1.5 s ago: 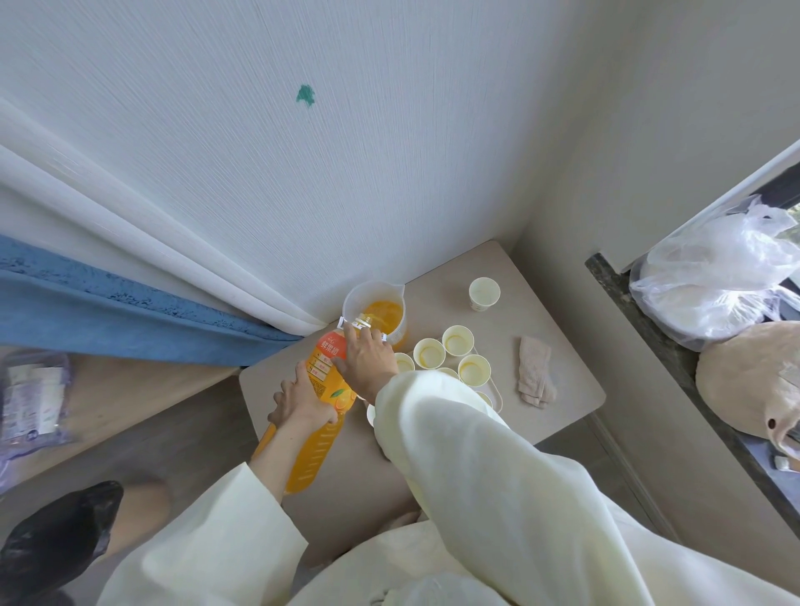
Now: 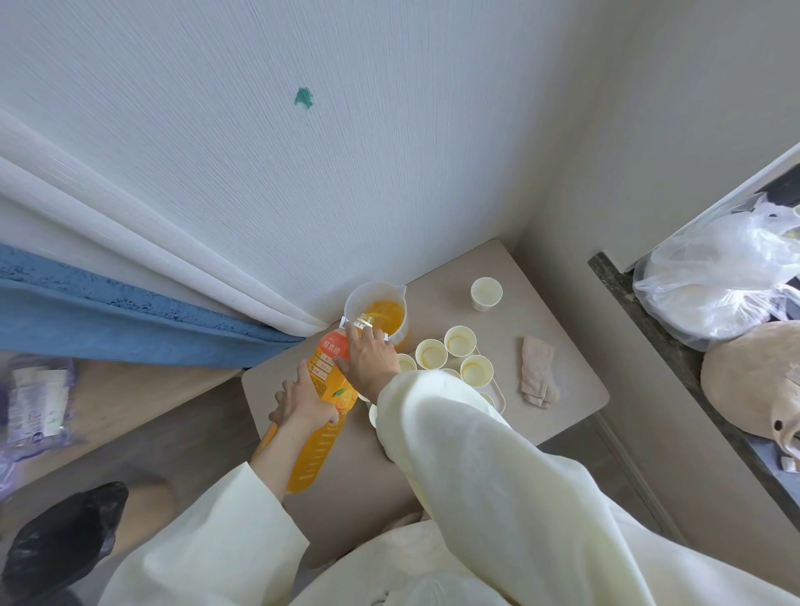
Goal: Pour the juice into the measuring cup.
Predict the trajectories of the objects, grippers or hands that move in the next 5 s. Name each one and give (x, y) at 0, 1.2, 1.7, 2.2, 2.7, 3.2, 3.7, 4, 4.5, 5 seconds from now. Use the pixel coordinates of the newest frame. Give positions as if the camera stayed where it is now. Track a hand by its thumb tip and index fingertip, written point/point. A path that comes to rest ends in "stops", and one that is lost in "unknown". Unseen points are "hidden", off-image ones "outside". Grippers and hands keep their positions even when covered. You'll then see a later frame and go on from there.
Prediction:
orange juice bottle: (316, 406) (319, 405) (330, 377) (307, 380) (265, 381) (271, 369) (279, 366) (278, 363) (279, 371) (279, 371)
left hand: (336, 418)/(302, 361) (339, 415)/(302, 361) (352, 388)/(304, 338) (328, 397)/(266, 355) (263, 409)/(262, 401) (234, 388)/(267, 373) (232, 401)/(258, 386) (240, 402)/(264, 390) (325, 392)/(330, 396) (344, 343)/(342, 328)
right hand: (334, 354)/(350, 319) (340, 349)/(350, 318) (368, 328)/(351, 317) (286, 341)/(277, 336) (226, 384)/(225, 380) (218, 386)/(235, 378) (252, 398)/(230, 386) (239, 395)/(237, 393) (354, 346)/(353, 323) (392, 315)/(412, 305)

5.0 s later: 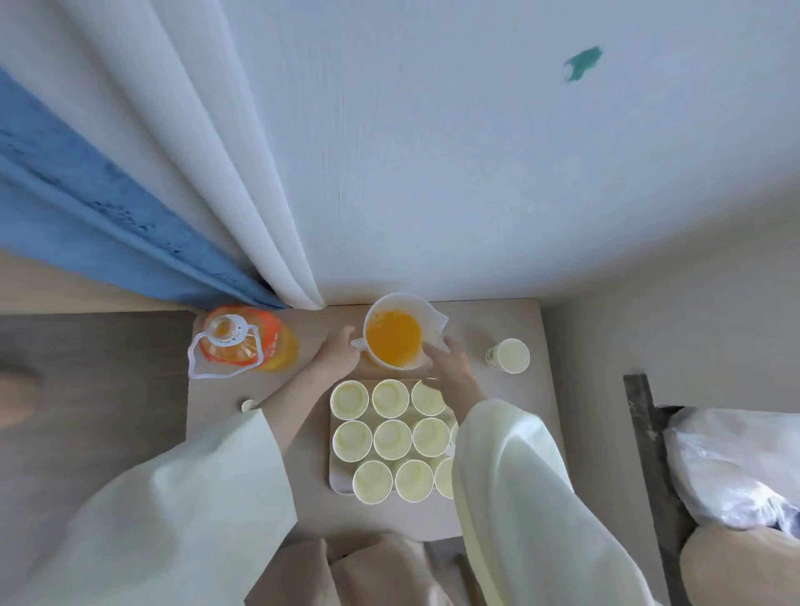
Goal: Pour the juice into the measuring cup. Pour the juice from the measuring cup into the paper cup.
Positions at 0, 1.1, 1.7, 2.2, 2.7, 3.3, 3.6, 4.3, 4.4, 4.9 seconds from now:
clear plastic measuring cup: (400, 332) (424, 332) (467, 429) (479, 435) (488, 498) (490, 496) (489, 492) (482, 482) stops
left hand: (351, 348)/(351, 327) (407, 335)/(378, 368) (442, 419)/(405, 457) (476, 478)/(440, 504) (465, 491)/(462, 533) (481, 475)/(472, 503) (482, 462)/(466, 495) (480, 446)/(464, 487) stops
right hand: (421, 345)/(441, 339) (457, 362)/(445, 349) (571, 378)/(507, 384) (524, 418)/(486, 413) (499, 457)/(475, 460) (524, 445)/(485, 448) (521, 445)/(488, 449) (508, 440)/(479, 448) (508, 438)/(476, 447) (504, 444)/(477, 451)

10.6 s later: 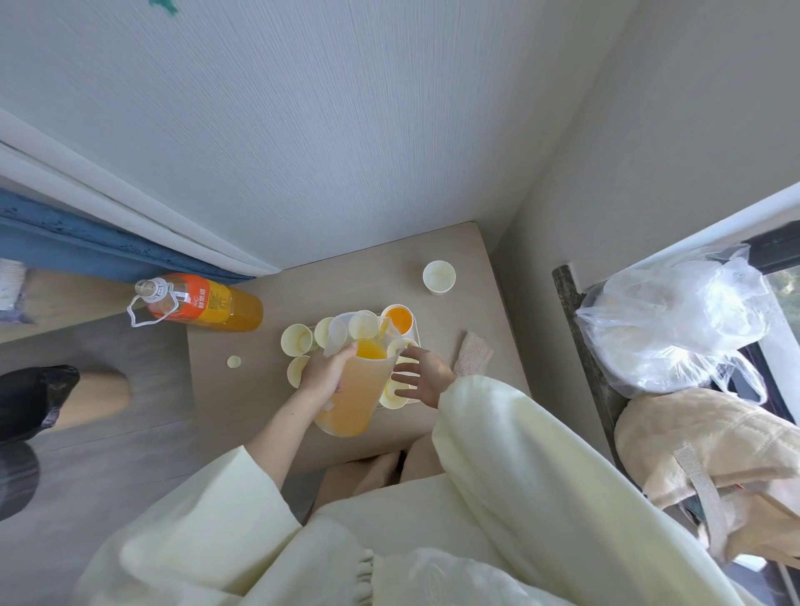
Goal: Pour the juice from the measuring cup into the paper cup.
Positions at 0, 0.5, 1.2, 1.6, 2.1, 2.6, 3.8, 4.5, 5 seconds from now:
clear plastic measuring cup: (358, 375) (355, 396) (361, 419) stops
left hand: (354, 343)/(341, 371) (351, 370)/(331, 399) (364, 387)/(343, 416) (369, 384)/(347, 413) (369, 382)/(351, 414) stops
right hand: (403, 348)/(392, 356) (395, 366)/(393, 372) (403, 395)/(399, 400) stops

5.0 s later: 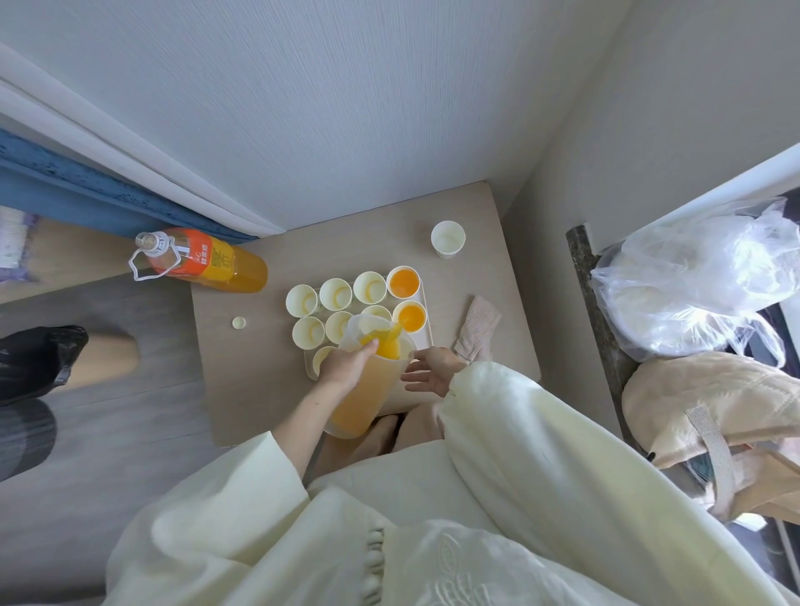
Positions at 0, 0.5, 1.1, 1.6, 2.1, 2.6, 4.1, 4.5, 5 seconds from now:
left hand: (376, 339)/(358, 366) (375, 337)/(359, 361) (375, 337)/(358, 363) (376, 336)/(360, 361) (373, 337)/(365, 363) (374, 337)/(355, 358) (375, 336)/(359, 362) (374, 338)/(357, 362) (372, 361)/(358, 382)

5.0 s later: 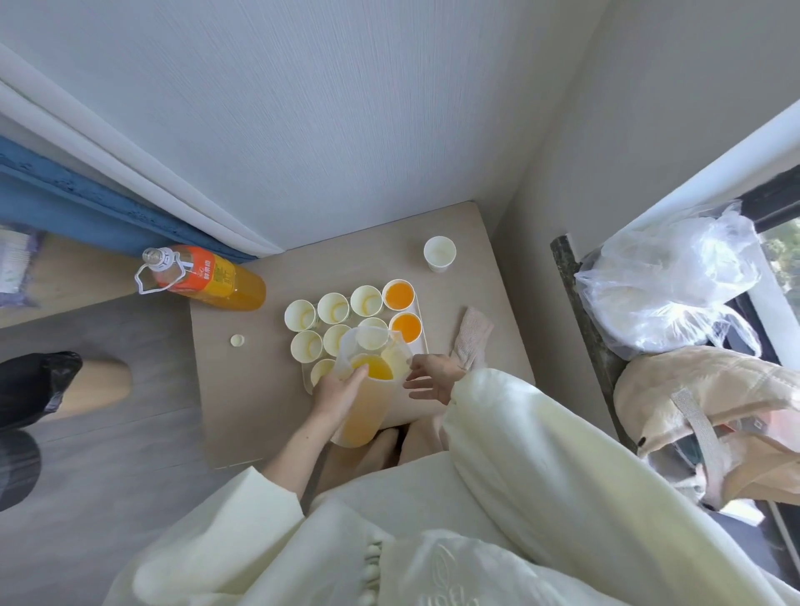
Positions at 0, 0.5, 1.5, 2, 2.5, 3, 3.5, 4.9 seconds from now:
clear plastic measuring cup: (368, 387) (360, 422) (355, 423) stops
left hand: (370, 364)/(357, 386) (364, 389)/(344, 424) (367, 386)/(348, 415) (369, 385)/(348, 417) (366, 388)/(351, 416) (366, 391)/(350, 414) (366, 389)/(350, 412) (367, 385)/(345, 417)
right hand: (411, 369)/(408, 372) (402, 396)/(399, 399) (399, 404)/(396, 408) stops

